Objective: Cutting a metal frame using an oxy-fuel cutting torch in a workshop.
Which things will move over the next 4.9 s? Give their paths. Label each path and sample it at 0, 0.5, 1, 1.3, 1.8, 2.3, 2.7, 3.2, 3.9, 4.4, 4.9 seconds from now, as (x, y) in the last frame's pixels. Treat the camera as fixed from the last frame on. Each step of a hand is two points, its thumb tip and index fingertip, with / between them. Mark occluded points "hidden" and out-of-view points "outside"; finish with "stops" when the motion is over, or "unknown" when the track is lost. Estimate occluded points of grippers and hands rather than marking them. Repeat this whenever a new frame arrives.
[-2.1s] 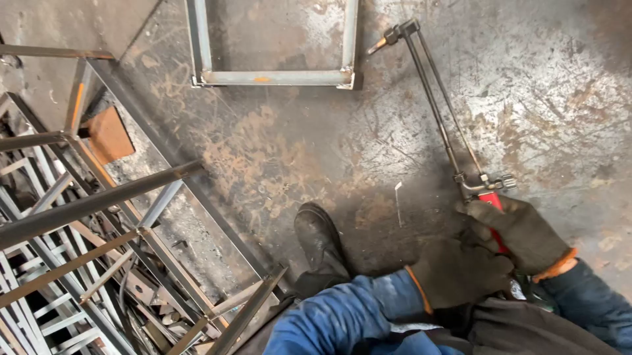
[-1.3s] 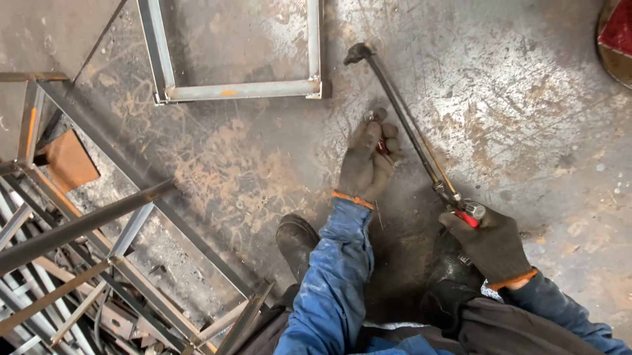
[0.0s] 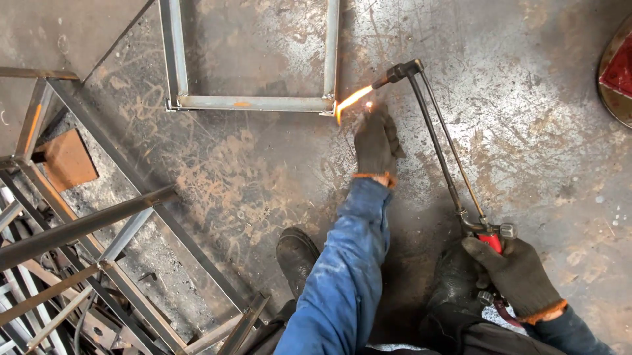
oxy-fuel cutting torch with red handle: (460, 182) (459, 174) (467, 170) (463, 169) (463, 168) (460, 167) (453, 168) (448, 133) (465, 158) (471, 160) (450, 165)
small red lighter: (372, 111) (444, 209) hidden hidden hidden (457, 200) (448, 196) (446, 149) hidden hidden hidden
left hand: (377, 105)/(389, 120) (480, 214)/(461, 203) (495, 288)/(497, 282) (500, 290)/(500, 283) (495, 279)/(485, 264) (486, 207)/(472, 204) (481, 199)/(468, 196) (481, 147)/(471, 151) (417, 217)/(409, 204) (491, 290)/(501, 290) (485, 294)/(480, 290)
right hand: (469, 244)/(478, 263) (469, 240)/(479, 251) (475, 227)/(483, 242) (472, 229)/(470, 235) (473, 227)/(465, 225) (476, 236)/(474, 248) (465, 238)/(484, 260) (494, 228)/(481, 237) (469, 241)/(458, 253) (504, 245)/(479, 253) (485, 247)/(465, 251)

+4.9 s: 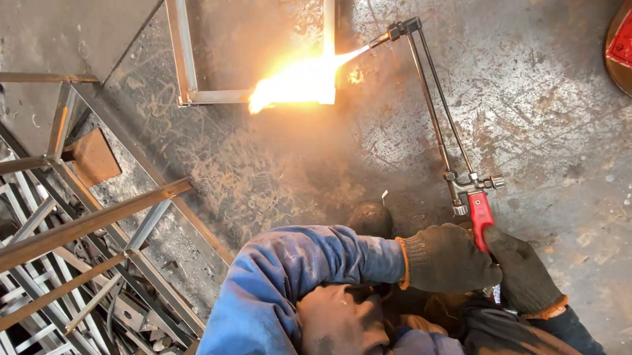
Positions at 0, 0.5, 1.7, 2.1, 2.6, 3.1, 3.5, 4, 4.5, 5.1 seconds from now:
oxy-fuel cutting torch with red handle: (452, 148) (452, 153) (443, 162) (442, 163) (445, 162) (438, 165) (432, 166) (430, 165) stops
small red lighter: hidden (437, 200) (438, 210) (436, 211) (458, 202) hidden hidden hidden hidden hidden
left hand: (485, 281)/(481, 277) (414, 256)/(413, 247) (458, 224)/(457, 216) (455, 224)/(453, 218) (485, 201)/(480, 203) (500, 208)/(499, 173) (493, 202)/(484, 191) (490, 202)/(483, 192) (482, 204)/(491, 197) (479, 204)/(485, 201)
right hand: (491, 234)/(471, 238) (494, 239)/(477, 248) (485, 242)/(465, 251) (485, 242)/(471, 254) (488, 244)/(475, 253) (487, 245)/(472, 247) (483, 246)/(466, 248) stops

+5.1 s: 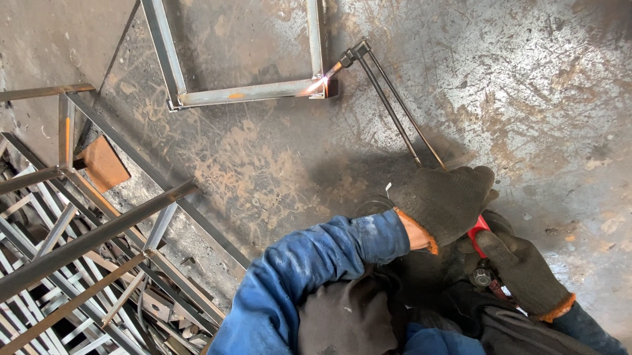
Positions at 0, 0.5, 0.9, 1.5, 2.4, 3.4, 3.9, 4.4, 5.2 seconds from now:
left hand: (481, 199)/(488, 195) (476, 184)/(483, 187) (480, 189)/(482, 198) (485, 196)/(476, 194) (488, 198)/(479, 187) (490, 200)/(476, 190) (481, 196)/(470, 188) (483, 195)/(472, 187) (483, 194)/(484, 191)

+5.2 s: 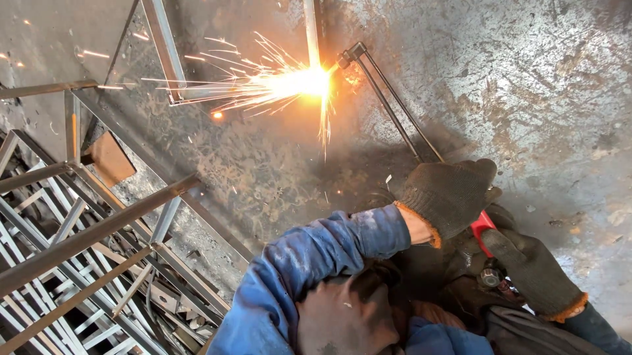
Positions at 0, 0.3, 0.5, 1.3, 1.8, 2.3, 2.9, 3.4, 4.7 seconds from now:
oxy-fuel cutting torch with red handle: (427, 154) (426, 153) (426, 155) (427, 157) (429, 154) (428, 151) (431, 149) (450, 135) (342, 207)
left hand: (488, 190)/(489, 187) (485, 187)/(483, 186) (483, 192)/(476, 187) (498, 203)/(494, 186) (488, 193)/(477, 185) (500, 196)/(478, 183) (495, 190)/(480, 183) (515, 207)/(504, 188) (349, 262)/(346, 252)
right hand: (491, 238)/(479, 237) (491, 238)/(479, 245) (489, 236)/(484, 250) (489, 239)/(477, 234) (492, 238)/(476, 246) (492, 240)/(482, 249) (493, 235)/(481, 222) (515, 237)/(495, 241) (407, 292)/(421, 252)

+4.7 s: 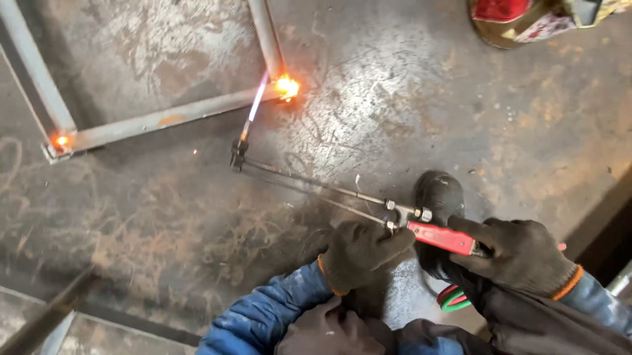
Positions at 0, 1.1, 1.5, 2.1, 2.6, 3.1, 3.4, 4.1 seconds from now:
oxy-fuel cutting torch with red handle: (360, 204) (386, 191) (386, 189) (389, 187) (390, 187) stops
left hand: (404, 250)/(409, 235) (417, 240)/(414, 227) (418, 240)/(413, 226) (419, 240)/(414, 226) (419, 236)/(417, 224) (419, 234)/(416, 221) (422, 235)/(419, 223) (423, 237)/(421, 224)
right hand: (452, 261)/(450, 218) (452, 257)/(459, 225) (452, 258)/(460, 225) (451, 255)/(462, 225) stops

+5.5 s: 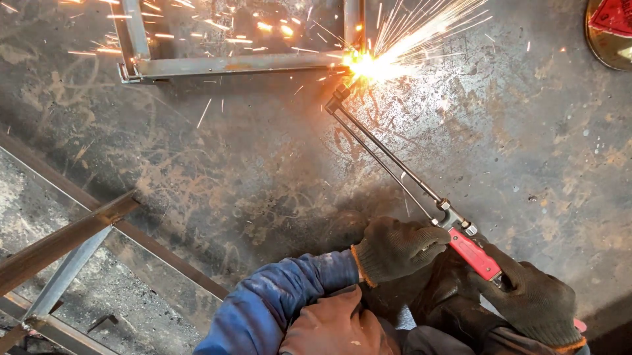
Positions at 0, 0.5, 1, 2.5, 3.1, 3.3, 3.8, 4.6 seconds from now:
oxy-fuel cutting torch with red handle: (418, 193) (418, 193) (415, 192) (433, 178) (434, 174) (466, 160) (440, 171) (400, 189)
small red lighter: (426, 248) (427, 247) (424, 247) (433, 236) (432, 225) (455, 212) (438, 226) (410, 245)
left hand: (443, 251)/(443, 236) (442, 250)/(444, 236) (441, 248)/(442, 235) (452, 237)/(453, 226) (451, 223)/(453, 216) (471, 215)/(475, 203) (457, 226)/(459, 216) (431, 241)/(432, 235)
right hand: (469, 278)/(485, 241) (470, 275)/(485, 242) (468, 277)/(483, 240) (473, 271)/(491, 240) (478, 263)/(496, 231) (481, 257)/(496, 233) (479, 266)/(500, 234) (459, 269)/(467, 233)

